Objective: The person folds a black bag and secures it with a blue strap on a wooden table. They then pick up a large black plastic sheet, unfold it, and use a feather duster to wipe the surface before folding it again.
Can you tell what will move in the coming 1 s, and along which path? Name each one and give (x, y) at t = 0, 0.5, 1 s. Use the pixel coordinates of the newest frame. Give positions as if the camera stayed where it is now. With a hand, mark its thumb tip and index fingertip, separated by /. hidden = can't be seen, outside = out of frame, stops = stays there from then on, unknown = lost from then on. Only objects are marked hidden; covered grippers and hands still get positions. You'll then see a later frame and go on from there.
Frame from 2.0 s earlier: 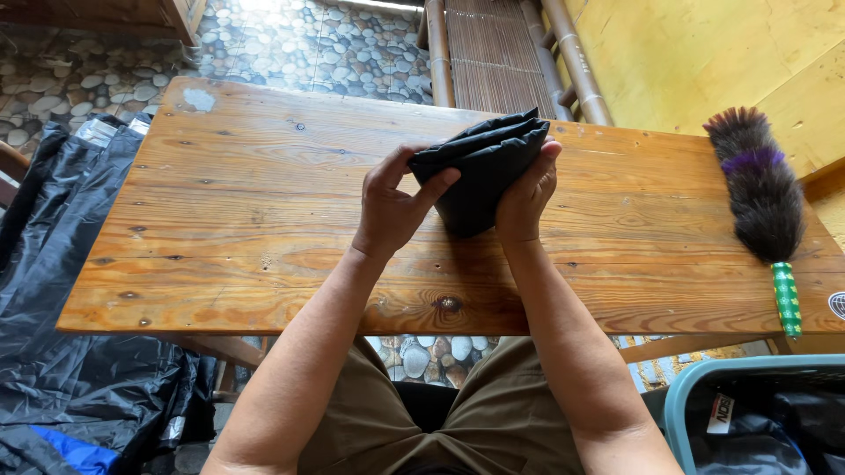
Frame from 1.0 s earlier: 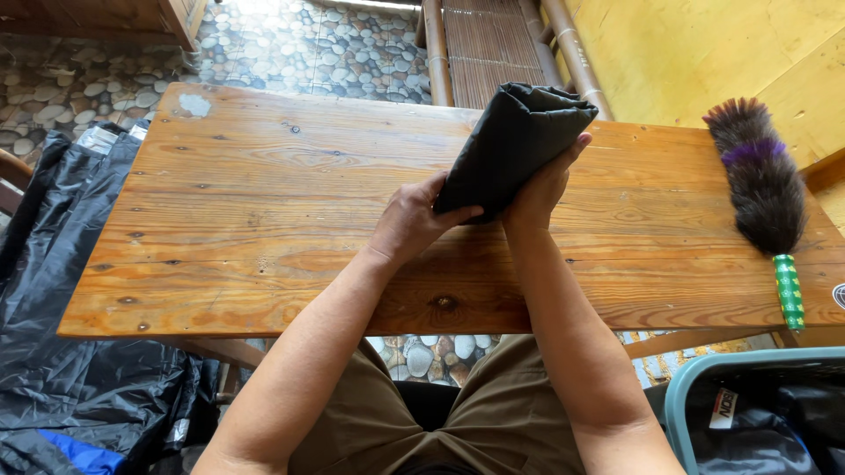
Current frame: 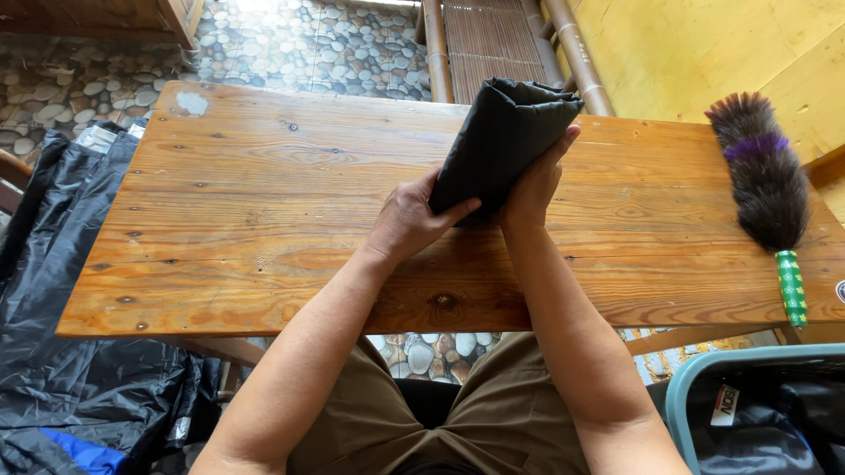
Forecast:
folded black fabric bundle: (502, 148) (488, 152) (462, 168)
left hand: (481, 214)/(458, 195) (477, 214)/(454, 184) (444, 176)/(431, 144)
right hand: (577, 131)/(523, 142) (562, 126)/(513, 138) (539, 136)/(493, 162)

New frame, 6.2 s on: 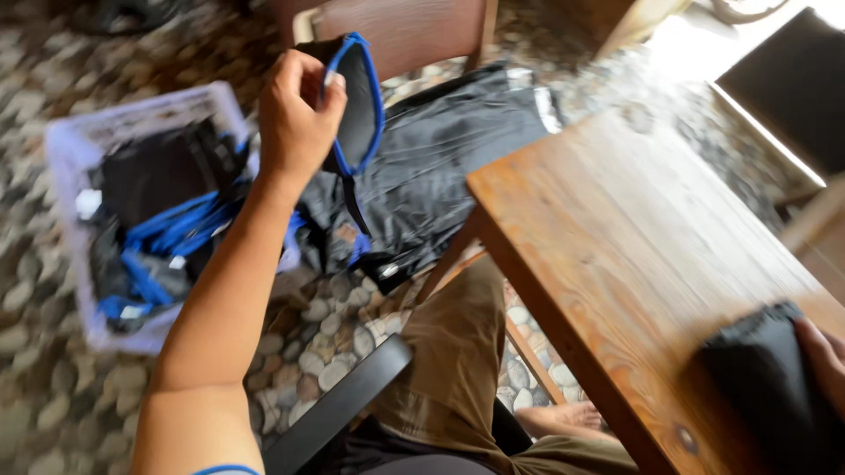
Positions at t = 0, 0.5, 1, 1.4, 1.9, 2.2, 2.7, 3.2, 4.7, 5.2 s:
folded black fabric bundle: (772, 393) (815, 374) outside outside outside outside outside (831, 403) (794, 345) (782, 357)
black pouch with blue zipper: (343, 108) (680, 208) (772, 280) (735, 267) (733, 265) (777, 241) (829, 223) outside outside outside
left hand: (336, 84)/(325, 89) (747, 206)/(725, 197) outside/(844, 289) (840, 302)/(825, 277) outside/(825, 273) outside outside outside (830, 337)/(809, 281) (812, 359)/(815, 305)
right hand: (805, 326)/(788, 340) outside outside outside outside outside outside outside (840, 369)/outside (844, 381)/outside

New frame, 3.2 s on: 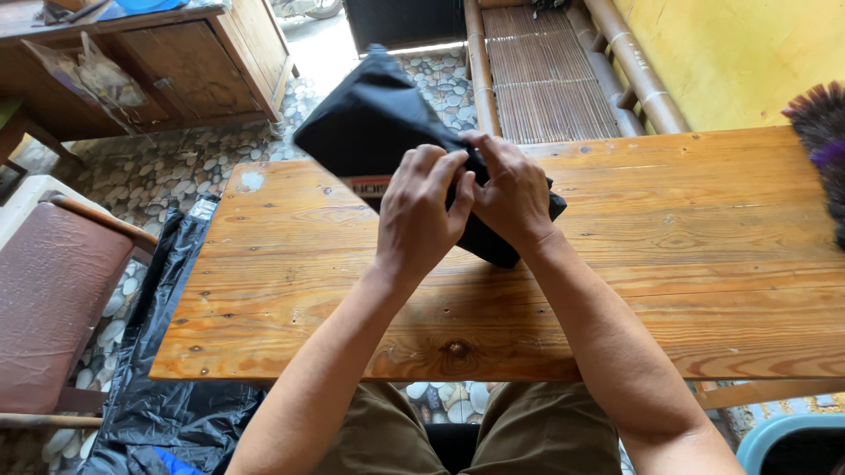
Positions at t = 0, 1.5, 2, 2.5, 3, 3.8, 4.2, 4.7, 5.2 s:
folded black fabric bundle: (491, 240) (438, 236) (445, 248) hidden hidden hidden hidden hidden hidden
black pouch with blue zipper: (376, 132) (401, 122) (434, 153) (447, 190) (449, 201) (453, 204) (451, 205) (454, 204) (448, 192)
left hand: (474, 182)/(467, 163) (429, 222)/(396, 198) (442, 241)/(420, 202) (441, 267)/(425, 222) (441, 245)/(420, 202) (442, 250)/(423, 217) (443, 250)/(422, 219) (444, 251)/(424, 224) (448, 258)/(423, 224)
right hand: (462, 180)/(464, 143) (472, 218)/(468, 164) (479, 223)/(484, 183) (485, 253)/(489, 215) (478, 254)/(483, 208) (472, 256)/(481, 225) (470, 255)/(478, 226) (475, 262)/(483, 235) (473, 247)/(481, 228)

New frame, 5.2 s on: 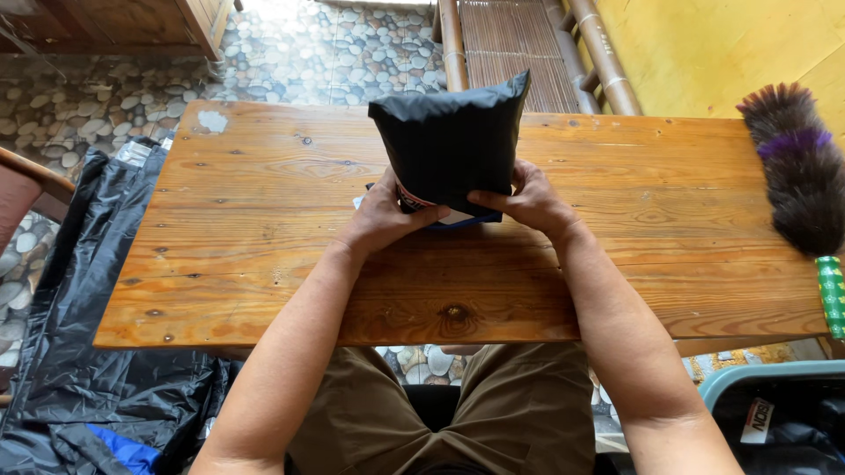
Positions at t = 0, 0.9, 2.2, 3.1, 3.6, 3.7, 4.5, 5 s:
black pouch with blue zipper: (452, 150) (414, 109) (504, 227) (502, 232) stops
left hand: (452, 219)/(423, 183) (440, 161)/(418, 160) (493, 174)/(491, 165) (494, 180)/(481, 190) (508, 225)/(494, 192) (508, 218)/(492, 192) (503, 210)/(483, 198) (494, 212)/(490, 195)
right hand: (470, 211)/(480, 191) (456, 171)/(478, 143) (530, 204)/(527, 165) (522, 203)/(528, 204) (523, 199)/(534, 195) (523, 200)/(526, 188) (515, 233)/(517, 193) (512, 227)/(515, 210)

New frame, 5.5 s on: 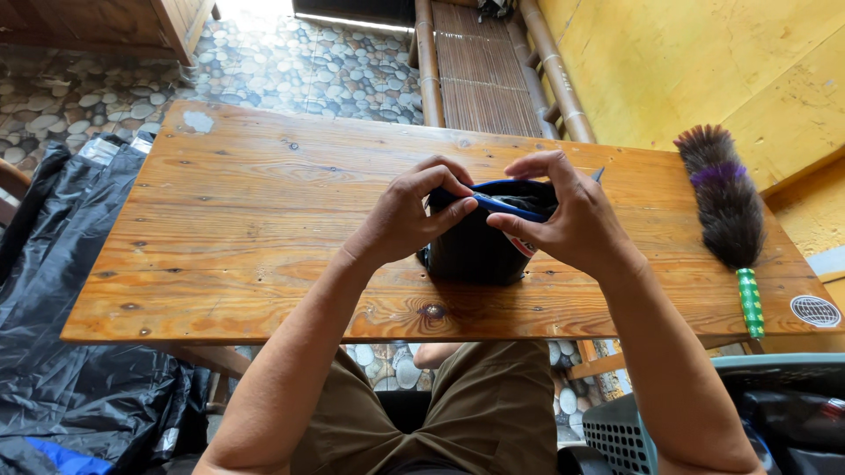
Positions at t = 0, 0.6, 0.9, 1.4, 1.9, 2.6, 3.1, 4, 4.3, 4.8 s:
left hand: (475, 211)/(470, 203) (475, 211)/(468, 202) (495, 232)/(506, 205) (493, 227)/(491, 210) (495, 224)/(484, 216) (484, 213)/(469, 165) (483, 219)/(469, 183) (479, 211)/(462, 206) (476, 210)/(460, 200) (474, 203)/(472, 188)
right hand: (495, 230)/(512, 173) (497, 224)/(519, 213) (497, 224)/(516, 213) (518, 234)/(524, 214) (521, 220)/(529, 198) (515, 215)/(516, 204) (518, 216)/(518, 205) (493, 211)/(491, 183) (487, 208)/(487, 197) (491, 205)/(492, 200)

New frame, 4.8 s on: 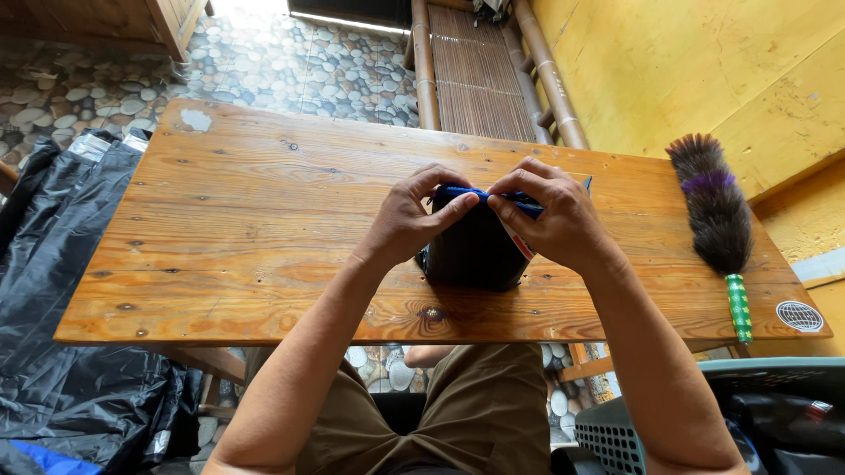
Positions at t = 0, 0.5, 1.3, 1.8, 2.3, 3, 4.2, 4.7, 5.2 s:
left hand: (476, 206)/(473, 191) (473, 203)/(472, 190) (460, 200)/(458, 183) (431, 207)/(440, 191) (430, 195)/(443, 191) (430, 186)/(444, 180) (458, 200)/(456, 185) (461, 201)/(459, 190) (462, 201)/(456, 200)
right hand: (492, 209)/(493, 204) (481, 208)/(482, 199) (472, 204)/(471, 193) (474, 206)/(473, 199) (474, 206)/(474, 198) (472, 207)/(470, 198) (473, 210)/(471, 200) (475, 204)/(473, 198) (437, 212)/(438, 209)

